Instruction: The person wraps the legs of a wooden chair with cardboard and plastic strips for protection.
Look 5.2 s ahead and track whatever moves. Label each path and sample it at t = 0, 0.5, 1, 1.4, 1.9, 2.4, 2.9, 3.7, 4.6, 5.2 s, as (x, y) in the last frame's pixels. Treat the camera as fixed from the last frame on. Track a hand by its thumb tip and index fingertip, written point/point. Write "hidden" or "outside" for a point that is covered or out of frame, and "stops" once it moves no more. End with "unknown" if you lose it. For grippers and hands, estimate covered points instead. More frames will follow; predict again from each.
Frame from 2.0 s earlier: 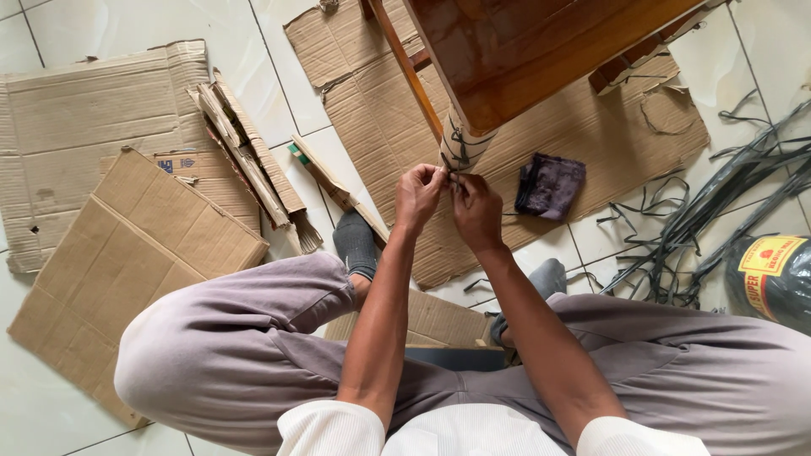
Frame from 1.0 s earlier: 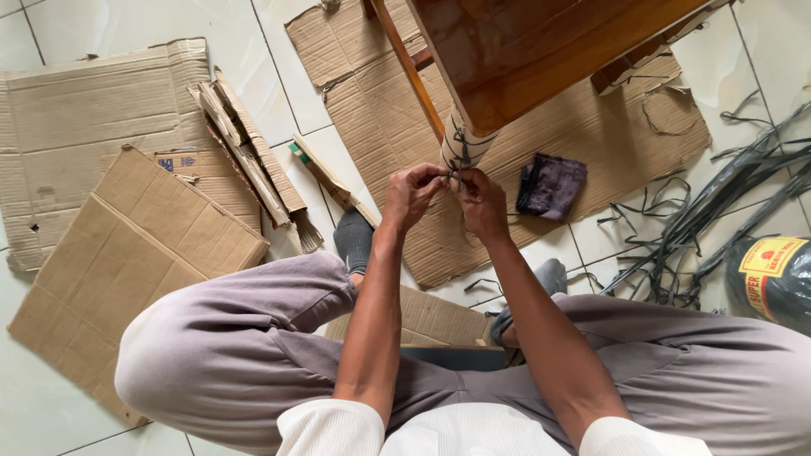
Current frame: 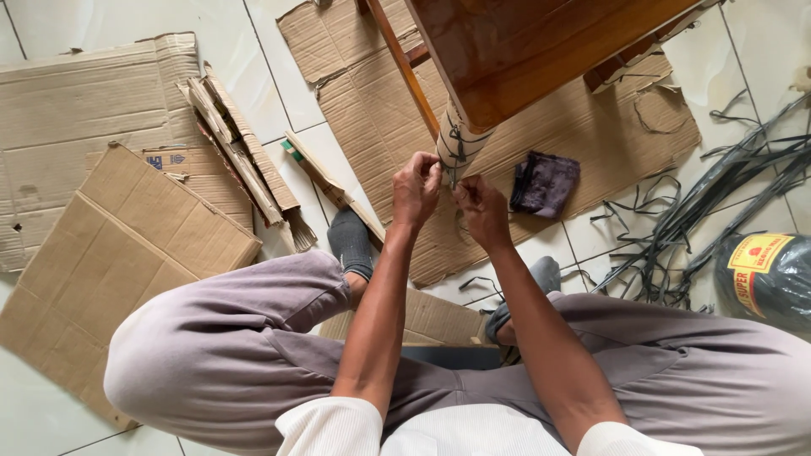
thin black plastic strip: hidden hidden hidden hidden (468, 220) (483, 210) (462, 216) (441, 201) (441, 211) (454, 220)
left hand: (437, 164)/(436, 160) (440, 166)/(445, 173) (448, 172)/(451, 181) (448, 171)/(450, 176) (449, 179)/(450, 179) (448, 210)/(444, 209) (454, 217)/(452, 221) (415, 185)/(422, 187) (415, 185)/(421, 188) (439, 194)/(443, 203)
right hand: (456, 187)/(458, 190) (461, 186)/(461, 189) (457, 189)/(456, 191) (453, 194)/(454, 195) (470, 203)/(471, 205) (480, 223)/(484, 216) (460, 227)/(460, 223) (468, 221)/(475, 224) (459, 213)/(453, 225) (479, 193)/(472, 194)

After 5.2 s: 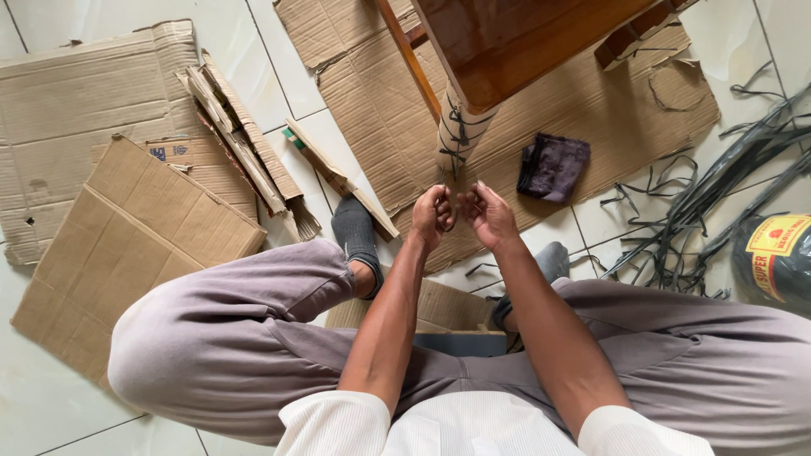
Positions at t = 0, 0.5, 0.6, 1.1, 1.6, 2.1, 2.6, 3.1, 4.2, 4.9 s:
thin black plastic strip: (456, 213) (464, 219) (465, 213) (473, 156) (486, 146) (485, 152) (447, 124) (461, 136) (460, 164) (459, 157)
left hand: (441, 186)/(445, 196) (416, 188)/(423, 197) (410, 180)/(419, 190) (419, 116)/(424, 113) (435, 116)/(441, 103) (439, 126)/(448, 103) (424, 119)/(420, 108) (431, 140)/(425, 143) (456, 158)/(459, 160) (460, 166)/(462, 166)
right hand: (482, 184)/(474, 186) (514, 167)/(511, 170) (517, 160)/(512, 163) (488, 122)/(490, 125) (458, 106)/(472, 83) (465, 106)/(478, 92) (476, 114)/(486, 106) (486, 129)/(484, 136) (455, 175)/(448, 178) (455, 153)/(464, 150)

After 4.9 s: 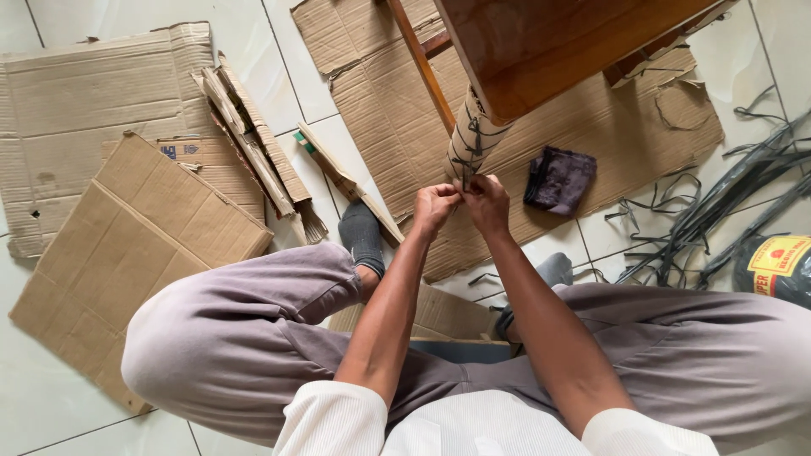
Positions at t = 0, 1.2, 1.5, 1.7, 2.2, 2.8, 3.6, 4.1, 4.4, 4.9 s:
left hand: (461, 193)/(463, 193) (451, 179)/(449, 180) (434, 165)/(450, 176) (444, 175)/(451, 181) (450, 177)/(453, 179) (451, 188)/(454, 176) (437, 173)/(432, 173) (433, 171)/(432, 170) (435, 181)/(446, 169) (438, 184)/(448, 177)
right hand: (457, 182)/(466, 179) (459, 188)/(460, 181) (460, 187)/(465, 184) (456, 184)/(462, 182) (460, 182)/(467, 183) (459, 183)/(469, 185) (472, 182)/(473, 179) (476, 179)/(480, 179) (474, 182)/(474, 177) (468, 187)/(470, 180)

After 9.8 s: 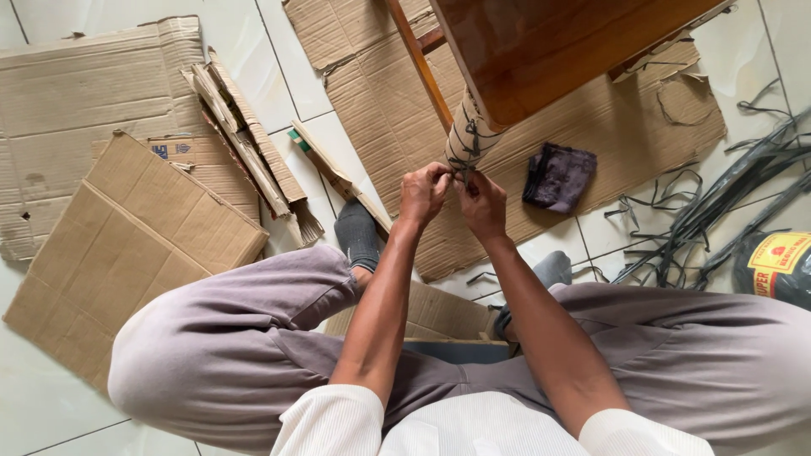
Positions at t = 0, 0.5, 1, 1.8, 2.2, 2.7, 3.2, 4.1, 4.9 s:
thin black plastic strip: hidden hidden hidden hidden hidden (630, 202) (532, 207) (444, 200) (481, 185)
left hand: (448, 174)/(450, 170) (445, 167)/(443, 163) (448, 171)/(449, 177) (458, 205)/(453, 203) (480, 230)/(475, 226) (483, 235)/(476, 232) (497, 209)/(494, 216) (438, 193)/(438, 197) (425, 150)/(426, 143)
right hand: (456, 182)/(463, 176) (455, 188)/(465, 187) (454, 190)/(456, 184) (471, 210)/(475, 210) (543, 199)/(548, 196) (615, 223)/(623, 218) (518, 215)/(520, 208) (455, 210)/(459, 207) (492, 144)/(487, 149)

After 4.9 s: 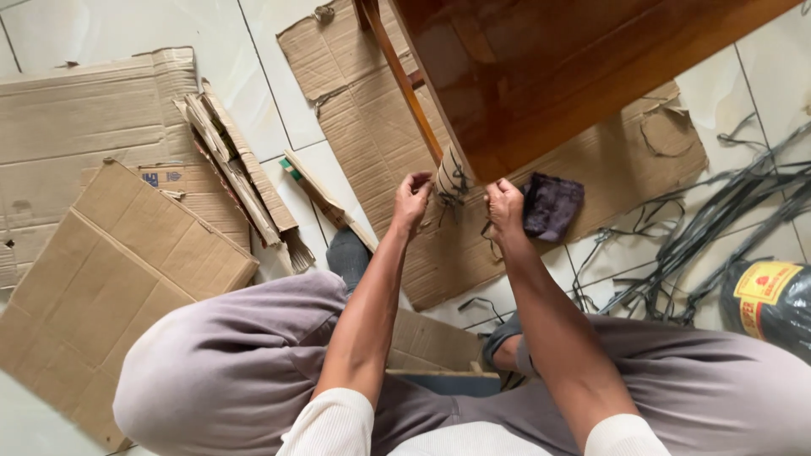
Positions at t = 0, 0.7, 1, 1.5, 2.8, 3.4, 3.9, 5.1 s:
thin black plastic strip: (485, 218) (486, 243) (484, 240) (483, 246) (463, 210) (452, 231) (449, 232) (452, 221)
left hand: (430, 182)/(430, 175) (437, 194)/(450, 174) (430, 196)/(440, 184) (439, 194)/(446, 193) (438, 220)/(438, 222) (450, 222)/(449, 226) stops
right hand: (497, 179)/(492, 184) (475, 171)/(465, 165) (478, 172)/(464, 169) (476, 172)/(464, 170) (482, 228)/(480, 228) (458, 237)/(458, 233) (452, 242)/(453, 236) (457, 228)/(453, 216)

